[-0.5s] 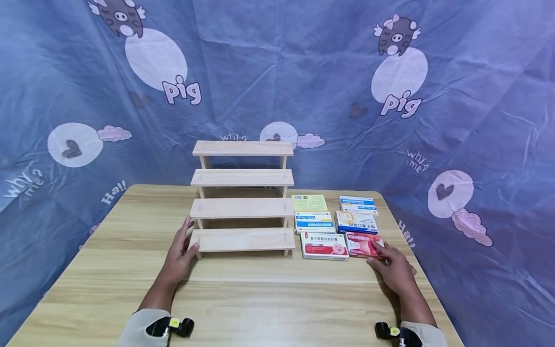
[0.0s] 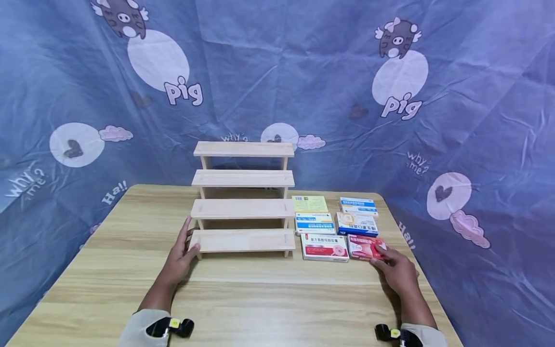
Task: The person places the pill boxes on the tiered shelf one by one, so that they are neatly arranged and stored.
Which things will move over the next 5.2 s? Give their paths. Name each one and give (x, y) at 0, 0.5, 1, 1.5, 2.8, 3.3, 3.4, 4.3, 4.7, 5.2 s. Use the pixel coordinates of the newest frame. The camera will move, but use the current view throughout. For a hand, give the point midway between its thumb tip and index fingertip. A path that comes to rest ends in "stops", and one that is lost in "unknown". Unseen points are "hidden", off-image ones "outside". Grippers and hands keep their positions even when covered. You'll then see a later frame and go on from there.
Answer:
red pill box: (367, 247) (370, 246) (373, 245) (372, 242) (364, 205) (359, 194) (356, 190) (330, 164) (315, 151) (299, 134)
right hand: (384, 253) (390, 254) (392, 254) (392, 250) (381, 213) (375, 201) (373, 196) (345, 170) (328, 158) (312, 141)

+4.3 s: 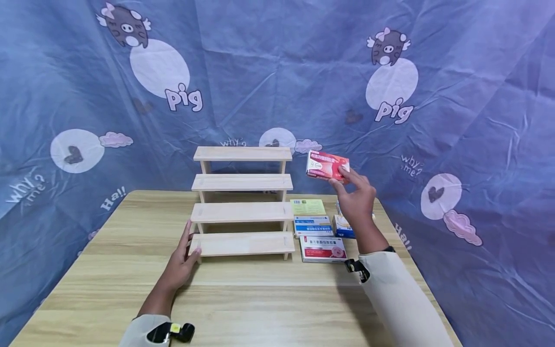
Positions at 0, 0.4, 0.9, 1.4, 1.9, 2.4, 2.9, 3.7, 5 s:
red pill box: (328, 167) (313, 154) (297, 138) (281, 119) (255, 111) (230, 117) (221, 137) (221, 148) (222, 150)
right hand: (342, 172) (326, 161) (310, 144) (293, 124) (267, 116) (243, 123) (234, 140) (232, 148) (253, 152)

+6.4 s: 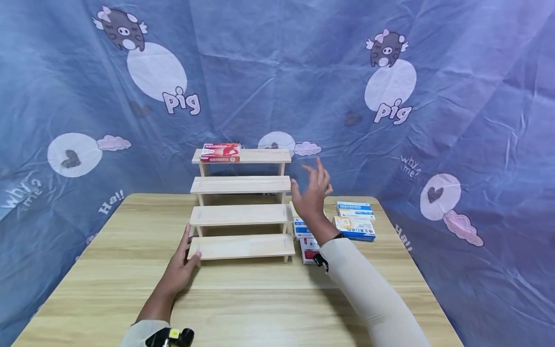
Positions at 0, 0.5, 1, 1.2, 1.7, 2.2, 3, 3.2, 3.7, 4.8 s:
right hand: (304, 173) (327, 184) (350, 195) (356, 199) (366, 209) (369, 214) (376, 223) (374, 225) (370, 231) (371, 232)

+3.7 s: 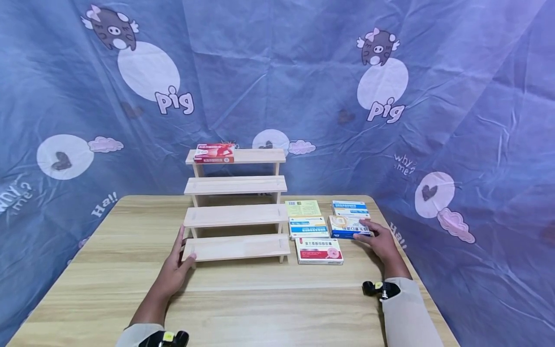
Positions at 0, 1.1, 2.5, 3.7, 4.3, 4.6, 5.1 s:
dark blue, white and orange pill box: (349, 227) (350, 227) (353, 211) (335, 198) (317, 175) (313, 168) (304, 153)
right hand: (366, 230) (366, 231) (371, 216) (354, 201) (336, 179) (331, 172) (322, 156)

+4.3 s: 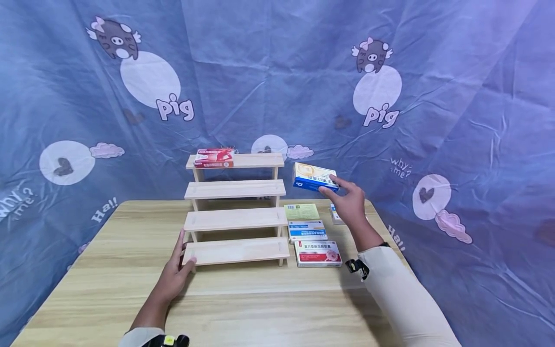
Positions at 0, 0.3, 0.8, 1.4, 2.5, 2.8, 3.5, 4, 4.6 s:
dark blue, white and orange pill box: (315, 178) (311, 172) (303, 157) (283, 148) (258, 154) stops
right hand: (333, 182) (328, 175) (319, 160) (298, 150) (271, 152) (271, 153) (271, 153) (288, 153) (307, 166)

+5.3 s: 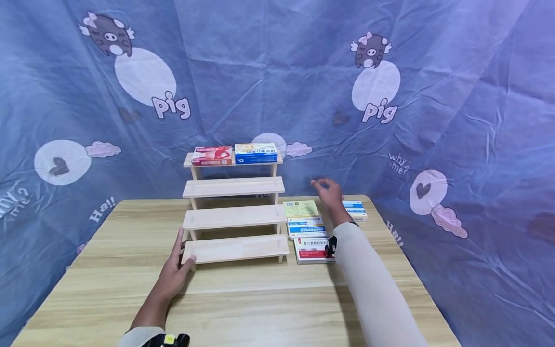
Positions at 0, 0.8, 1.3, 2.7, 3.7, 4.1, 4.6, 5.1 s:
right hand: (320, 182) (343, 188) (350, 191) (359, 209) (360, 214) stops

